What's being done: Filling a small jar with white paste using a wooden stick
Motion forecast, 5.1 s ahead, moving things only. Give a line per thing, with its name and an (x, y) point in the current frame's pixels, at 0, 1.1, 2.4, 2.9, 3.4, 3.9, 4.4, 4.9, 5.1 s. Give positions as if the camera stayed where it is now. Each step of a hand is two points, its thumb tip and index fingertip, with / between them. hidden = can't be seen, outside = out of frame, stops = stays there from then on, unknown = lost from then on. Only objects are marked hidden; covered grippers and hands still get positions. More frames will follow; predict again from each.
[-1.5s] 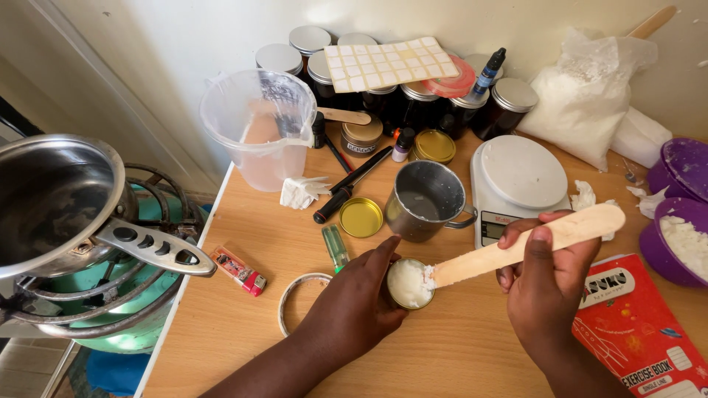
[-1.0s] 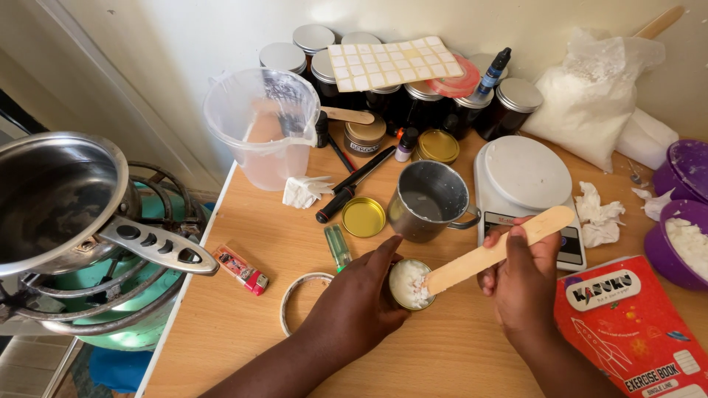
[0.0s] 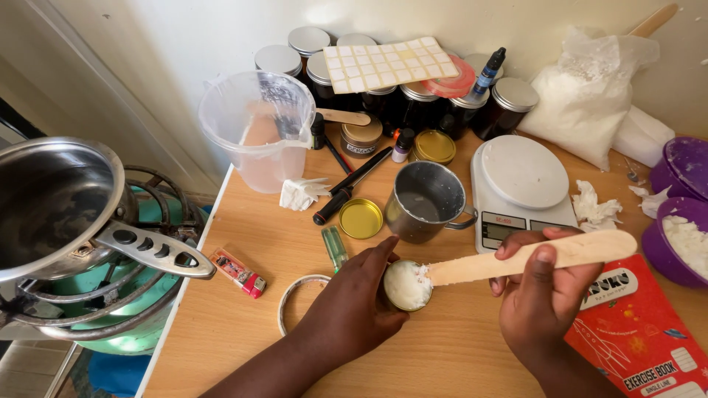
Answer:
small jar of white paste: (406, 286) (407, 288) (407, 287) (407, 287) (407, 286) (409, 282) (424, 180) (438, 138) (436, 135)
wide wooden stick: (531, 259) (512, 246) (490, 249) (510, 245) (480, 243) (498, 239) (610, 164) (585, 159) (569, 174)
left hand: (403, 314)/(395, 238) (401, 318)/(396, 237) (404, 318)/(396, 235) (401, 309)/(397, 236) (400, 310)/(396, 233) (408, 314)/(395, 223) (429, 217)/(425, 129) (441, 165)/(448, 99) (431, 161)/(446, 94)
right hand: (545, 250)/(553, 241) (534, 229)/(532, 224) (511, 230)/(506, 224) (530, 230)/(532, 224) (500, 224)/(497, 220) (521, 224)/(517, 215) (607, 166)/(628, 140) (618, 153)/(578, 147) (624, 180)/(565, 168)

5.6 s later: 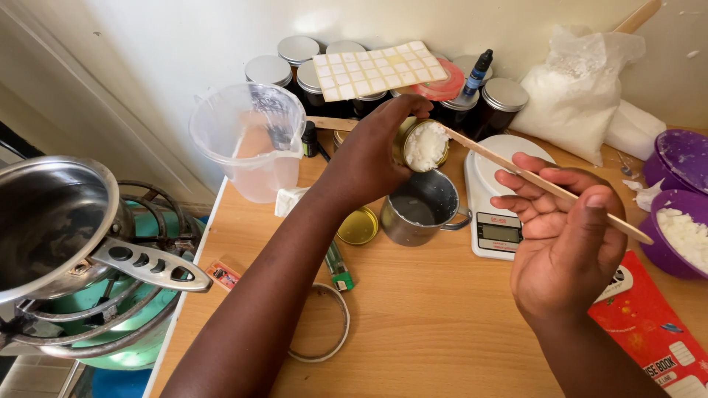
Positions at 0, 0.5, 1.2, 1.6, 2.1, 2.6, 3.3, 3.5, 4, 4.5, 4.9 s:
small jar of white paste: (421, 146) (434, 157) (433, 159) (433, 158) (432, 160) (433, 161) (432, 156) (429, 150) (435, 154) (449, 170) (447, 178)
wide wooden stick: (547, 185) (557, 193) (555, 204) (561, 208) (548, 196) (559, 191) (547, 201) (538, 203) (539, 190) (541, 190) (551, 190)
left hand: (408, 167)/(428, 112) (416, 175)/(447, 136) (410, 165)/(451, 140) (413, 167)/(452, 140) (406, 170)/(449, 141) (411, 169)/(460, 140) (419, 165)/(454, 141) (405, 158)/(447, 131) (415, 169)/(450, 133) (430, 183)/(471, 149) (428, 186)/(466, 162)
right hand: (599, 195)/(549, 179) (593, 201)/(556, 196) (575, 222)/(544, 212) (580, 221)/(546, 212) (566, 191)/(540, 193) (595, 178)/(562, 180) (575, 193)/(546, 191) (558, 189)/(528, 195) (558, 175)/(539, 175) (553, 175)/(542, 178) (563, 174)/(550, 182)

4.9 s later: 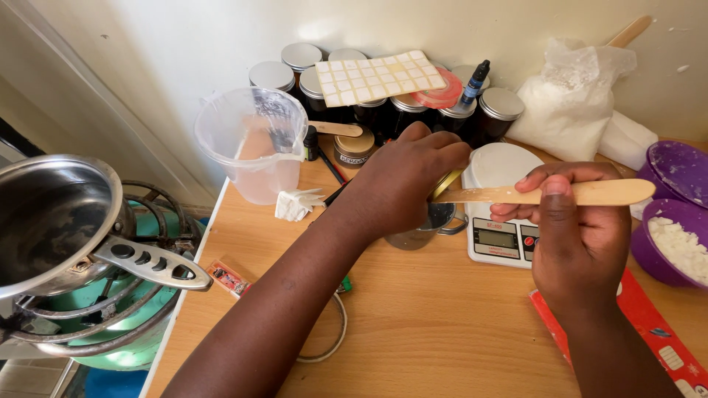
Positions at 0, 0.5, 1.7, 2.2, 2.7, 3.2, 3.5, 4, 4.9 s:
small jar of white paste: (445, 182) (434, 175) (431, 251) (407, 283) (406, 282) (405, 279) (407, 282) stops
wide wooden stick: (544, 195) (567, 187) (545, 163) (540, 247) (512, 258) (517, 252) (497, 255) (513, 254) (531, 256)
left hand: (427, 189)/(463, 167) (414, 187)/(443, 160) (413, 276)/(423, 234) (414, 312)/(397, 260) (413, 315)/(387, 241) (407, 310)/(392, 260) (408, 311)/(397, 264) stops
right hand: (556, 179)/(543, 187) (583, 170)/(569, 175) (570, 149)/(554, 137) (577, 227)/(554, 221) (555, 250)/(528, 237) (549, 244)/(548, 227) (529, 245)/(522, 229) (546, 241)/(537, 226) (558, 238)/(573, 228)

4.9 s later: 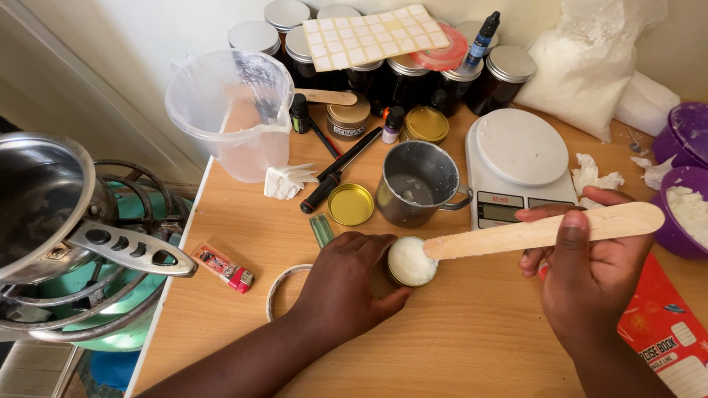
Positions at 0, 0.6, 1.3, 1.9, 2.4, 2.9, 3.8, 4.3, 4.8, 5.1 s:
wide wooden stick: (543, 232) (526, 230) (485, 234) (551, 245) (539, 236) (513, 231) (531, 228) (496, 230) (537, 233) (532, 230)
right hand: (574, 212)/(592, 200) (560, 208)/(568, 206) (523, 209)/(520, 209) (581, 228)/(599, 220) (571, 212)/(582, 209) (547, 207)/(552, 201) (567, 205)/(573, 203) (531, 205)/(531, 210) (572, 212)/(582, 208) (566, 208)/(574, 206)

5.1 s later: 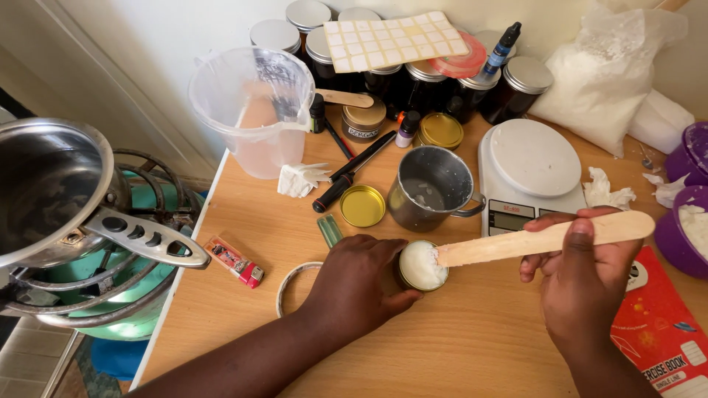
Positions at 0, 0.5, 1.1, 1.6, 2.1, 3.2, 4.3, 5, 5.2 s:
wide wooden stick: (545, 240) (521, 235) (497, 241) (548, 244) (532, 240) (492, 245) (527, 233) (484, 237) (505, 234)
right hand: (582, 220)/(590, 219) (555, 213)/(557, 215) (531, 218)/(530, 219) (585, 222)/(592, 218) (564, 217)/(572, 215) (524, 224)/(524, 222) (564, 211)/(562, 209) (520, 211)/(513, 212) (542, 211)/(537, 214)

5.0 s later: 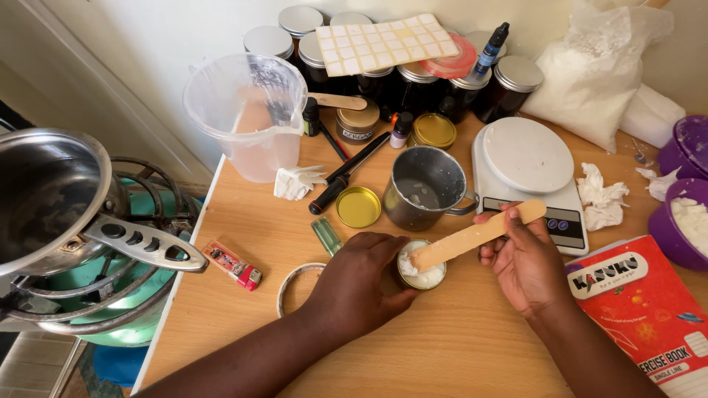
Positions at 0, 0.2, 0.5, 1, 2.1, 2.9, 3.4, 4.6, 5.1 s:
wide wooden stick: (478, 235) (498, 232) (539, 237) (511, 235) (513, 238) (513, 230) (482, 228) (519, 232) (520, 233)
left hand: (415, 293)/(410, 242) (420, 304)/(408, 236) (414, 294)/(408, 244) (414, 298)/(409, 245) (410, 299)/(408, 234) (410, 294)/(408, 243) (410, 293)/(409, 247) (411, 299)/(409, 248) (424, 299)/(405, 257)
right hand: (512, 209)/(506, 210) (533, 208)/(529, 211) (577, 212)/(578, 206) (543, 210)/(545, 214) (553, 212)/(547, 215) (553, 211)/(550, 212) (518, 208)/(512, 208) (553, 211)/(552, 207) (555, 212)/(554, 209)

